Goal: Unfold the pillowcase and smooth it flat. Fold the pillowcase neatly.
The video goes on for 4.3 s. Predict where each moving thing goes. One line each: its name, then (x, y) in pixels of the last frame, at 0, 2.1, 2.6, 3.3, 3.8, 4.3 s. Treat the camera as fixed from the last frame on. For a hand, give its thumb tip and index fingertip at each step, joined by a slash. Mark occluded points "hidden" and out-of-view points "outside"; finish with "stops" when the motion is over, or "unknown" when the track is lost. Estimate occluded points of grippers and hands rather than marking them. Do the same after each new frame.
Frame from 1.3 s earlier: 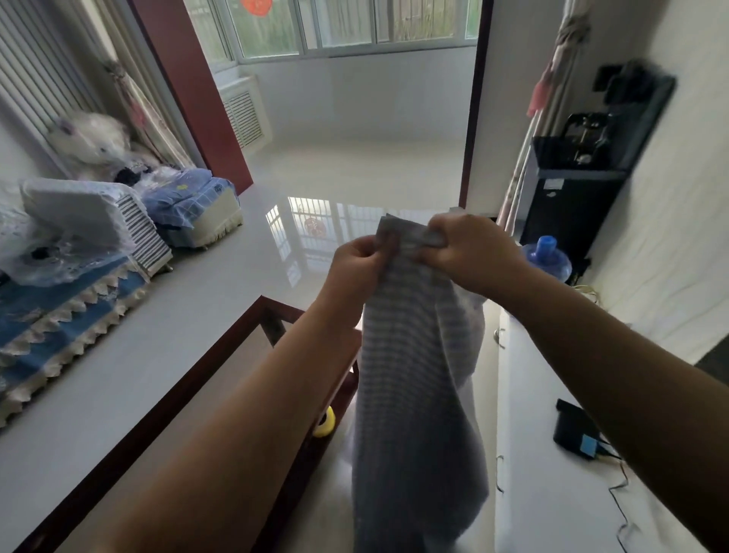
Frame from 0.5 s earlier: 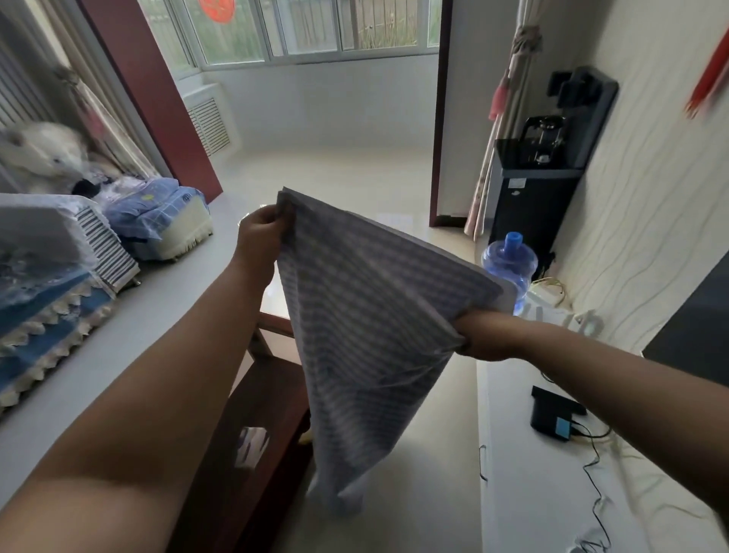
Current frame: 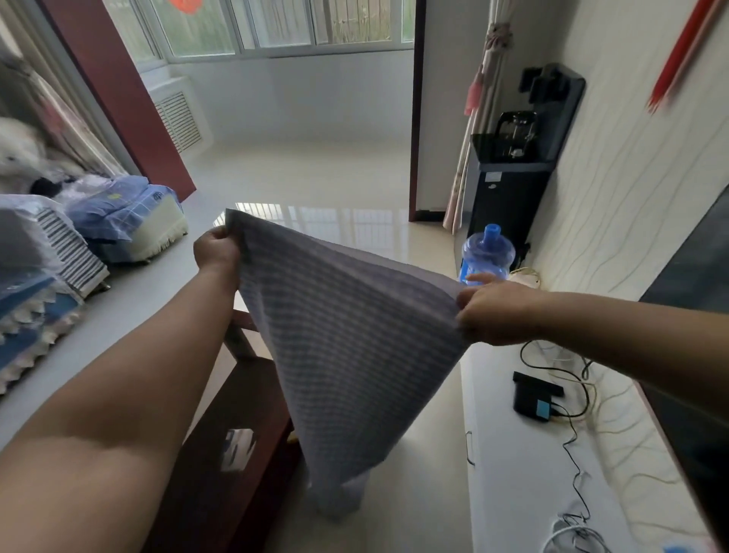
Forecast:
blue checked pillowcase: (347, 348) (371, 237) (353, 146) (123, 354) (81, 427) (79, 476)
left hand: (244, 230)/(243, 226) (293, 152)/(295, 139) unknown
right hand: (467, 337)/(459, 333) (453, 134)/(455, 137) (406, 83)/(413, 87) (201, 370)/(192, 372) (88, 511)/(69, 520) (117, 488)/(132, 491)

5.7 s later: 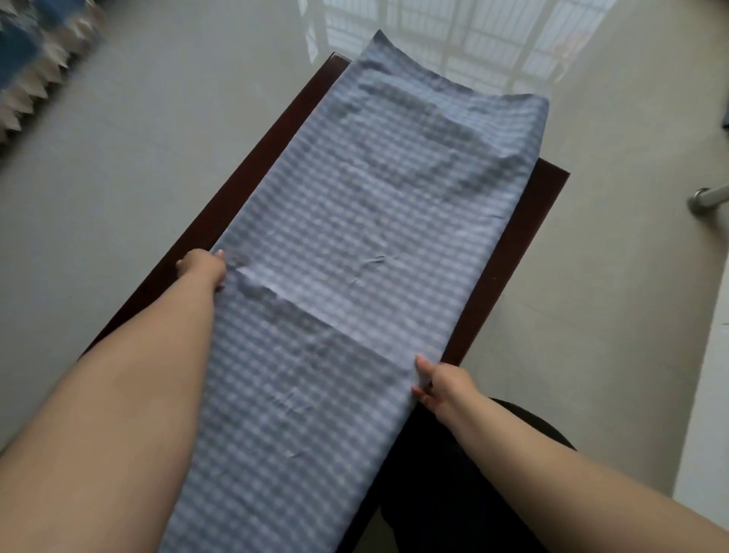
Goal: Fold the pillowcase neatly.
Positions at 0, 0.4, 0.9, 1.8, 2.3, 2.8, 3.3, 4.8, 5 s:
blue checked pillowcase: (333, 306) (362, 337) hidden hidden hidden hidden hidden (341, 401) (353, 413)
left hand: (217, 248)/(207, 264) (184, 245)/(195, 244) unknown
right hand: (412, 359)/(415, 363) (523, 373)/(553, 356) unknown

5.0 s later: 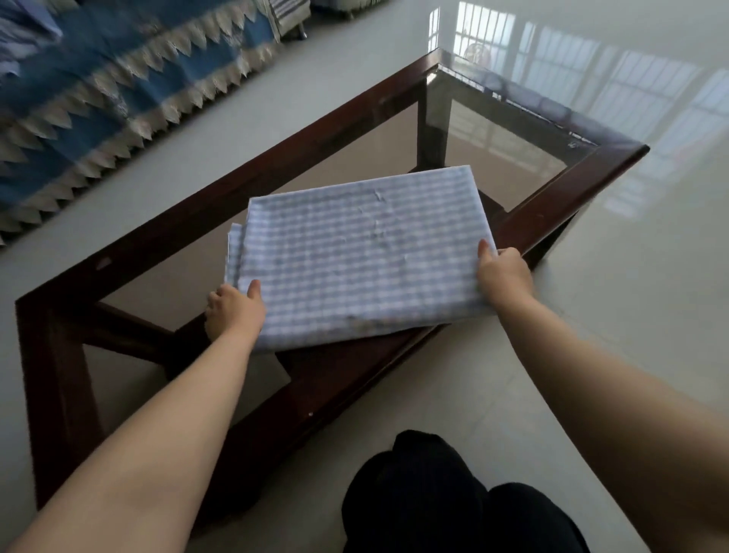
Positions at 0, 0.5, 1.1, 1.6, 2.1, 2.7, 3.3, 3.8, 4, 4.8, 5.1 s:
blue checked pillowcase: (364, 260) (359, 276) (349, 314) (316, 448) outside outside (254, 342) (262, 336) (266, 333) (260, 344) (266, 338)
left hand: (253, 281)/(226, 293) (244, 308)/(216, 317) (217, 360)/(209, 348) (387, 358)/(440, 294) outside/(1, 393) outside (218, 389)/(191, 366) (134, 364)/(172, 366) (199, 372)/(199, 373) (222, 395)/(224, 381) (191, 386)/(194, 364)
right hand: (483, 242)/(495, 259) (479, 266)/(486, 261) (451, 312)/(461, 316) (442, 375)/(391, 323) (433, 478)/(380, 412) outside (296, 434)/(317, 371) (265, 390)/(271, 388) (320, 355)/(311, 350) (265, 386)/(276, 382) (279, 372)/(293, 377)

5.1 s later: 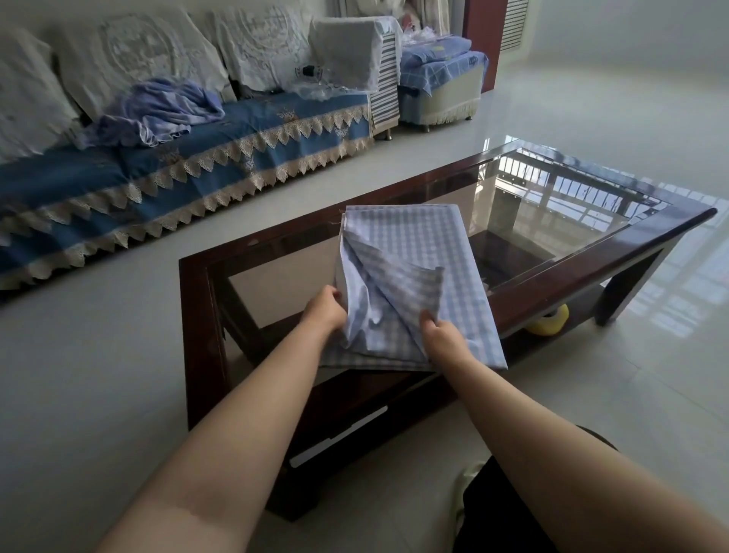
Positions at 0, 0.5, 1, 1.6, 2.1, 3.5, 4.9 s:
left hand: (342, 315)/(340, 304) (335, 311)/(344, 312) (319, 264)/(325, 289) (348, 295)/(352, 281) (328, 327)/(307, 320) (327, 317)/(339, 310) (356, 301)/(363, 292)
right hand: (424, 307)/(421, 327) (427, 311)/(422, 329) (429, 306)/(426, 323) (426, 306)/(426, 322) (374, 327)/(390, 314) (485, 327)/(468, 302) (501, 315)/(470, 291)

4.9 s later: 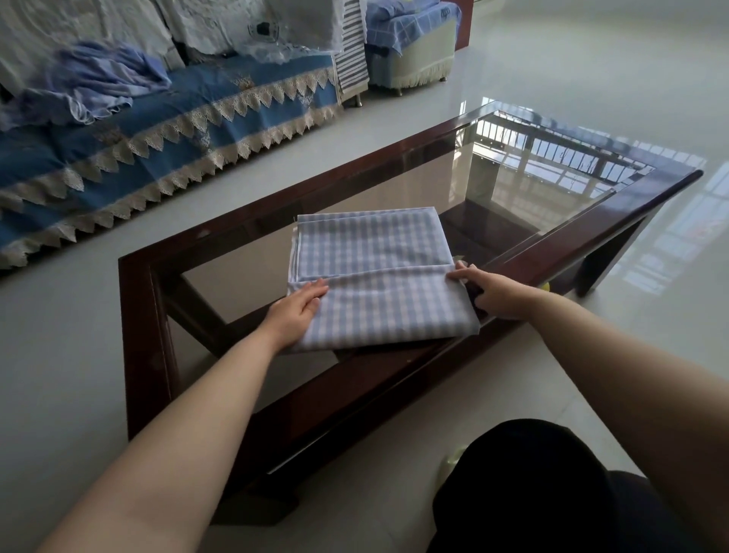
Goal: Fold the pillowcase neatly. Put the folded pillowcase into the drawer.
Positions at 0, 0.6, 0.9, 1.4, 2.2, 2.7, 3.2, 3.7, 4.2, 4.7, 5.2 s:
blue checked pillowcase: (376, 279) (373, 279) (385, 286) (394, 282) (412, 335) (561, 359) outside outside outside outside outside
left hand: (319, 299)/(327, 287) (315, 290)/(329, 288) (335, 308)/(328, 326) (321, 291)/(300, 264) (326, 315)/(313, 301) (530, 330)/(523, 321) outside outside outside/(709, 347) outside outside
right hand: (480, 304)/(445, 279) (456, 315)/(442, 282) (466, 291)/(469, 281) (483, 246)/(484, 266) (479, 313)/(480, 327) (672, 311)/(661, 300) outside outside outside outside outside

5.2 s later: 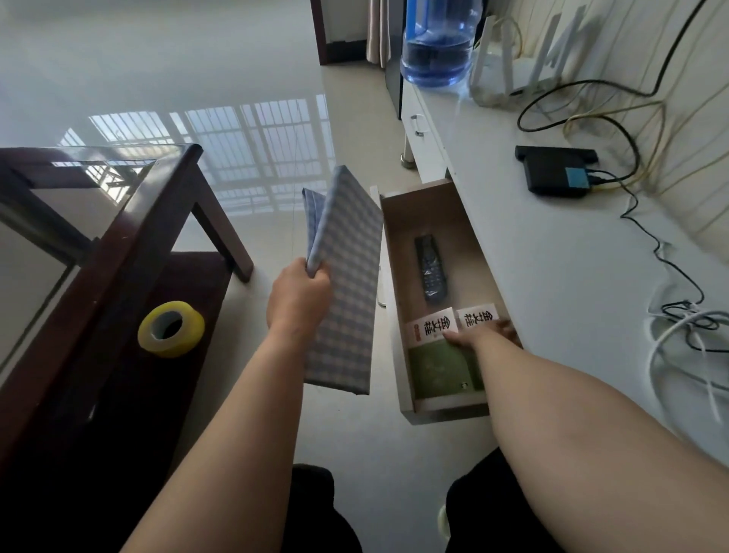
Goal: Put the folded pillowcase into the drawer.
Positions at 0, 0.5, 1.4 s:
blue checked pillowcase: (344, 285) (396, 270) (492, 312)
left hand: (321, 260)/(323, 276) (375, 240)/(367, 248) (397, 282)/(383, 295)
right hand: (444, 331)/(506, 322) (482, 231)/(478, 228) (538, 279)/(540, 260)

